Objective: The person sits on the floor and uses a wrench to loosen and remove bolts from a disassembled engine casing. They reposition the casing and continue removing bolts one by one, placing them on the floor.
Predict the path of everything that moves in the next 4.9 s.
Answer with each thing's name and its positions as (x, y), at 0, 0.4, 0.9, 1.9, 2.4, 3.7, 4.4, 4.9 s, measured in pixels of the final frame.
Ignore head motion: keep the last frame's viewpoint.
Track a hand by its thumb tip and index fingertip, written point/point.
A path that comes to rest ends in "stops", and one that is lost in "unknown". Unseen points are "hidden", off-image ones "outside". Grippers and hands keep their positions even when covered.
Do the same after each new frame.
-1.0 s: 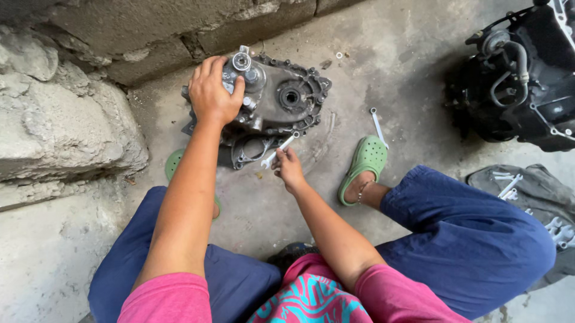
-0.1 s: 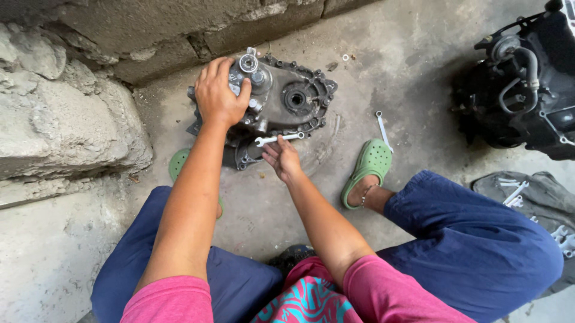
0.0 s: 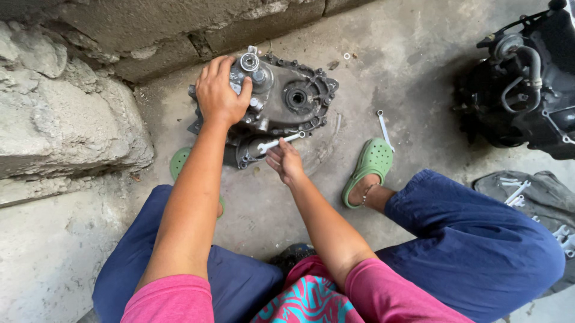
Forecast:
silver combination wrench: (281, 142) (281, 138) (282, 140) (286, 144) (288, 149) (323, 142) (288, 151) (282, 142)
right hand: (280, 135)/(272, 137) (281, 131)/(273, 132) (314, 116)/(314, 106) (280, 142)/(278, 144) (283, 145)/(283, 148) (320, 144)/(320, 146) (285, 149)/(284, 152) (277, 136)/(275, 139)

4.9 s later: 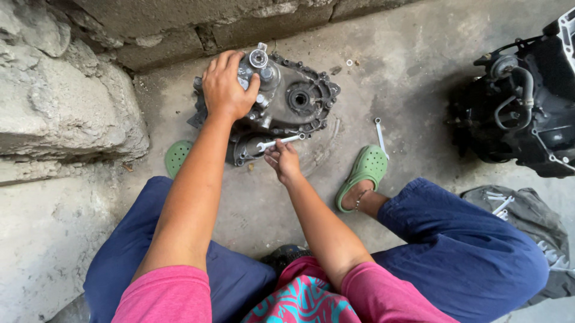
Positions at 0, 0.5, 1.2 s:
silver combination wrench: (281, 142) (280, 135) (322, 113)
right hand: (277, 135)/(274, 139) (278, 126)/(272, 130) (331, 116)/(332, 110)

